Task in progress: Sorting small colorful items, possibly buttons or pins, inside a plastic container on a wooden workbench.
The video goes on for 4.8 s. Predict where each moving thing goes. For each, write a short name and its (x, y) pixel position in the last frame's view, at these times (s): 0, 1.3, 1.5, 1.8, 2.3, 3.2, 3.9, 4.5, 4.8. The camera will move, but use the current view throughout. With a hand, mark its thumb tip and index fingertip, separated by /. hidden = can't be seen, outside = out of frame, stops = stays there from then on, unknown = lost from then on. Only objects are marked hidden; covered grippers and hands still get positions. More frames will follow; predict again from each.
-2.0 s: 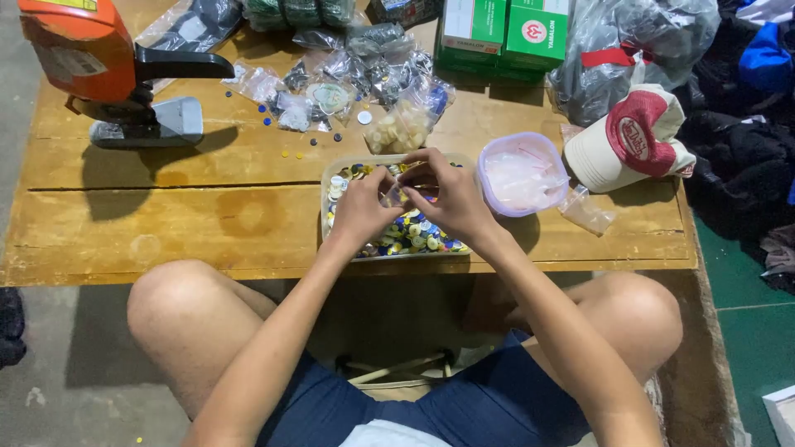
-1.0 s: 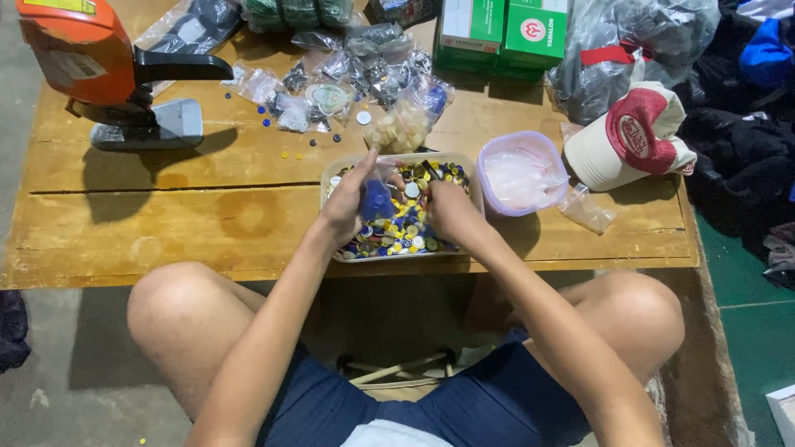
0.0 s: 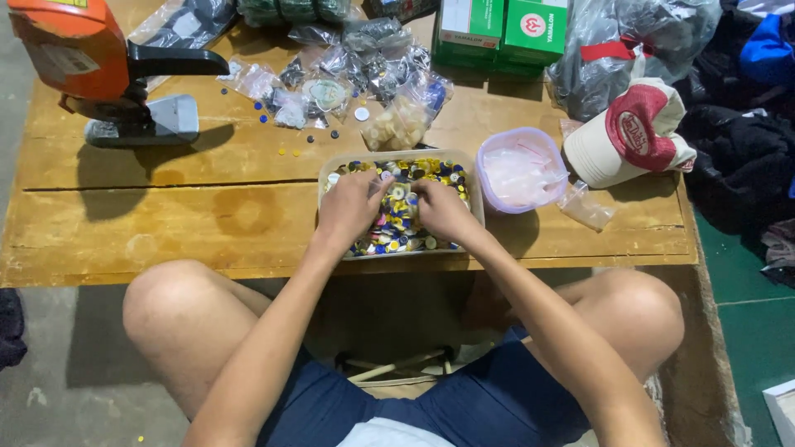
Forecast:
small clear bag of blue buttons: (376, 189) (387, 177) (386, 178) (385, 185) (381, 191) (391, 194) (385, 175) (387, 184) (391, 188)
left hand: (394, 181)/(377, 199) (388, 195)/(385, 183) (387, 190)/(389, 177) (386, 200)/(386, 183) (380, 208)/(379, 184) (389, 208)/(396, 187) (390, 181)/(392, 182) (387, 197)/(387, 184) (395, 203)/(396, 183)
right hand: (420, 195)/(408, 189) (437, 209)/(434, 197) (437, 210)/(433, 200) (431, 205)/(434, 188) (423, 213)/(423, 198) (405, 202)/(405, 193) (403, 190)/(395, 185) (411, 188)/(404, 177) (424, 192)/(421, 173)

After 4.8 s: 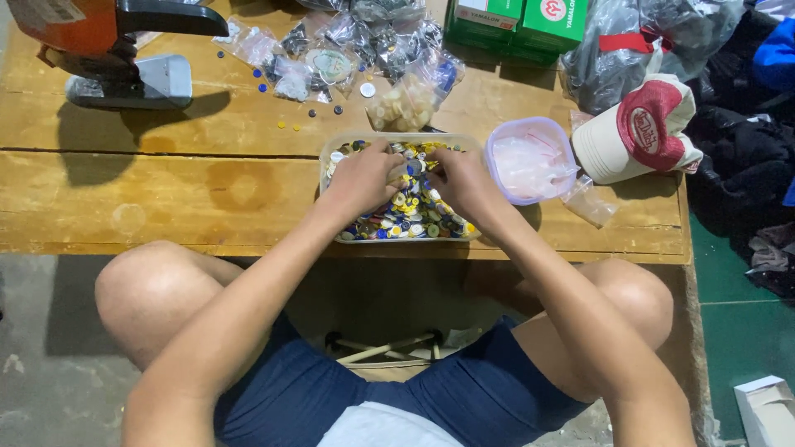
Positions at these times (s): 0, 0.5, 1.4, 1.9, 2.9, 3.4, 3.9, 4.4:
small clear bag of blue buttons: (396, 173) (390, 170) (379, 154) (381, 154) (383, 151) (400, 174) (395, 170) (391, 167)
left hand: (399, 188)/(401, 168) (387, 182)/(397, 171) (396, 166)/(387, 162) (394, 167)/(388, 159) (408, 157)/(409, 158) (396, 180)/(406, 168) (398, 176)/(406, 177) (388, 175)/(391, 176)
right hand: (430, 178)/(428, 159) (445, 169)/(434, 157) (404, 181)/(404, 177) (412, 164)/(406, 159) (412, 160)/(405, 148) (435, 187)/(429, 176) (433, 194)/(424, 183) (421, 183)/(423, 177)

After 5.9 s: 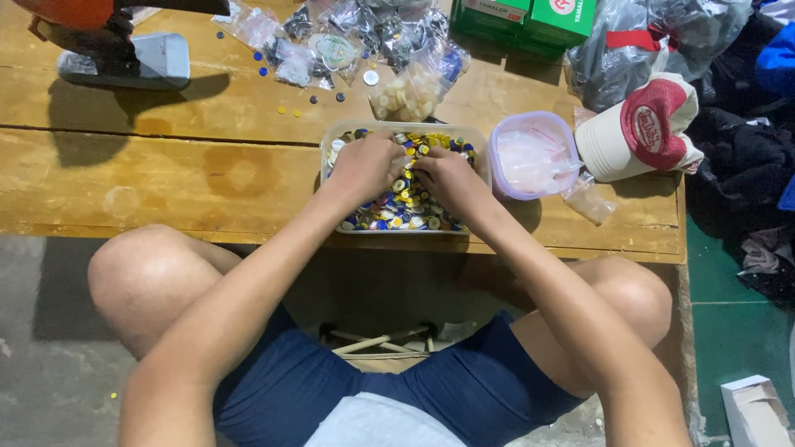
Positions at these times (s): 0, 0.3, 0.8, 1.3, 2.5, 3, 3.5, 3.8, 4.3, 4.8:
small clear bag of blue buttons: (400, 163) (395, 157) (402, 167) (405, 165) (395, 139) (391, 165) (391, 162) (393, 164) (385, 164) (379, 161)
handful of blue buttons: hidden hidden hidden hidden (430, 151) (432, 160) (434, 168) (438, 164) (426, 169) (420, 169)
left hand: (395, 170)/(400, 164) (397, 168)/(397, 164) (401, 173)/(406, 165) (407, 170)/(412, 161) (408, 136)/(409, 136) (390, 182)/(394, 166) (391, 172)/(397, 160) (386, 177)/(390, 166) (377, 170)/(385, 160) (374, 166)/(372, 159)
right hand: (418, 173)/(414, 170) (421, 159)/(418, 157) (429, 168)/(425, 164) (421, 166)/(420, 159) (431, 137)/(428, 143) (426, 158)/(425, 154) (421, 174)/(416, 165) (417, 169)/(415, 163) (414, 172)/(406, 166) (405, 173)/(402, 167)

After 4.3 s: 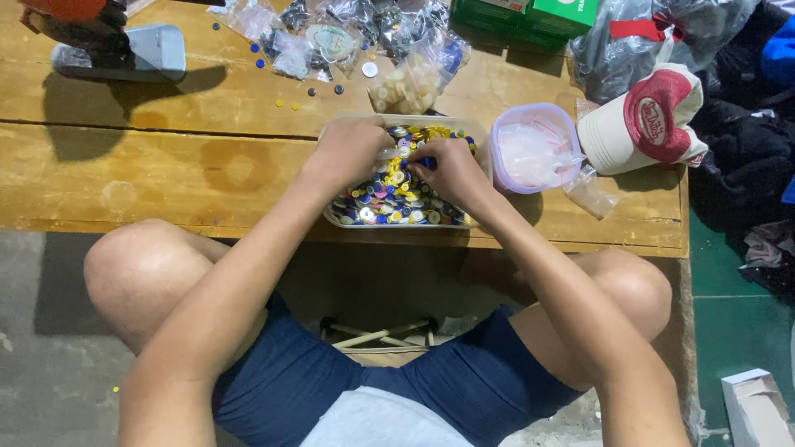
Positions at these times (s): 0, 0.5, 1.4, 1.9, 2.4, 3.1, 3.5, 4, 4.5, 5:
small clear bag of blue buttons: (384, 158) (378, 155) (397, 141) (388, 129) (377, 154) (386, 162) (379, 160) (388, 140) (388, 135) (405, 146)
handful of blue buttons: (426, 163) (420, 162) (423, 158) (429, 154) (430, 168) (430, 187) (422, 178) (411, 166) (413, 152) (431, 155)
left hand: (376, 164)/(384, 153) (373, 159)/(371, 153) (407, 142)/(409, 144) (398, 129)/(405, 127) (376, 173)/(379, 156) (385, 179)/(387, 163) (378, 177)/(375, 160) (401, 161)/(398, 151) (407, 149)/(408, 138) (409, 151)/(424, 142)
right hand: (413, 166)/(406, 159) (404, 166)/(401, 161) (420, 150)/(412, 152) (420, 133)/(414, 142) (421, 148)/(415, 146) (413, 202)/(408, 198) (408, 205)/(401, 197) (413, 169)/(406, 161) (414, 152)/(415, 145) (421, 148)/(415, 132)

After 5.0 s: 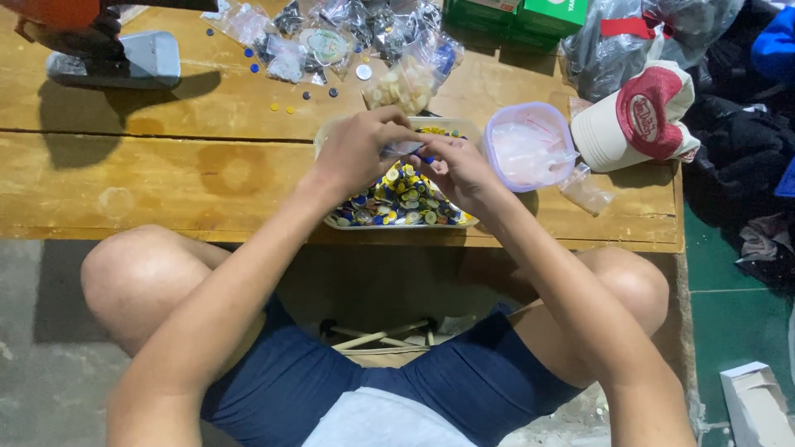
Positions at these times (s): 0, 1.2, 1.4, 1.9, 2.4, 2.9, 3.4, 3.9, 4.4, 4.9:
small clear bag of blue buttons: (400, 148) (386, 169) (382, 162) (397, 171) (399, 170) (385, 142) (397, 138) (406, 152) (407, 167) (401, 154)
handful of blue buttons: (426, 156) (437, 173) (433, 177) hidden hidden hidden (421, 162) (420, 167) (424, 168) (424, 160)
left hand: (404, 153)/(419, 144) (375, 180)/(382, 167) (380, 170)/(384, 157) (382, 179)/(393, 169) (384, 177)/(388, 172) (397, 146)/(399, 153) (409, 142)/(415, 142) (419, 159)/(424, 144) (410, 171)/(421, 162) (410, 163)/(415, 148)
right hand: (416, 150)/(409, 134) (415, 182)/(418, 183) (419, 187)/(421, 182) (417, 181)/(419, 179) (422, 187)/(420, 183) (415, 162)/(417, 166) (411, 153)/(407, 150) (426, 119)/(410, 148) (435, 120)/(401, 149) (443, 117)/(407, 143)

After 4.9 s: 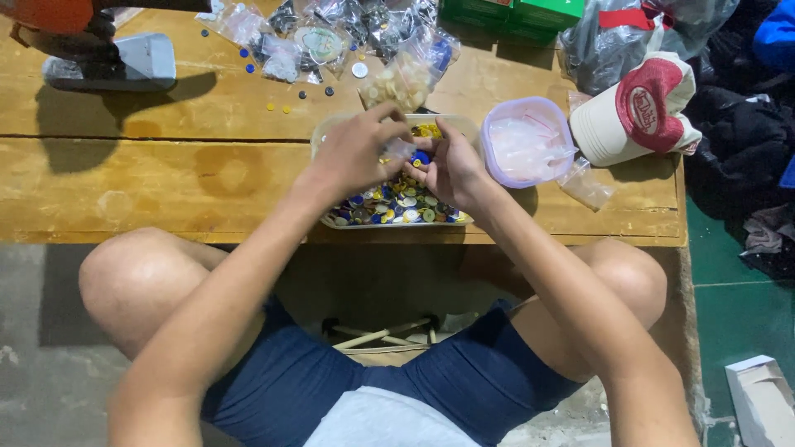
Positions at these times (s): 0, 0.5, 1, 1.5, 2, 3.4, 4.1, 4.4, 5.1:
small clear bag of blue buttons: (396, 151) (408, 167) (387, 134) (396, 153) (400, 158) (403, 152) (356, 106) (387, 139) (392, 151)
handful of blue buttons: (420, 158) (422, 158) (438, 148) (439, 151) (429, 145) hidden hidden hidden hidden
left hand: (405, 161)/(409, 146) (399, 153)/(413, 158) (404, 134)/(405, 124) (425, 157)/(401, 143) (425, 175)/(408, 148) (416, 164)/(414, 141) (394, 92)/(388, 99) (406, 121)/(399, 147) (403, 159)/(407, 147)
right hand: (438, 113)/(402, 141) (433, 112)/(401, 142) (427, 116)/(430, 137) (442, 140)/(427, 141) (435, 150)/(411, 133) (420, 140)/(414, 122) (456, 170)/(457, 166) (427, 179)/(425, 167) (410, 161)/(408, 151)

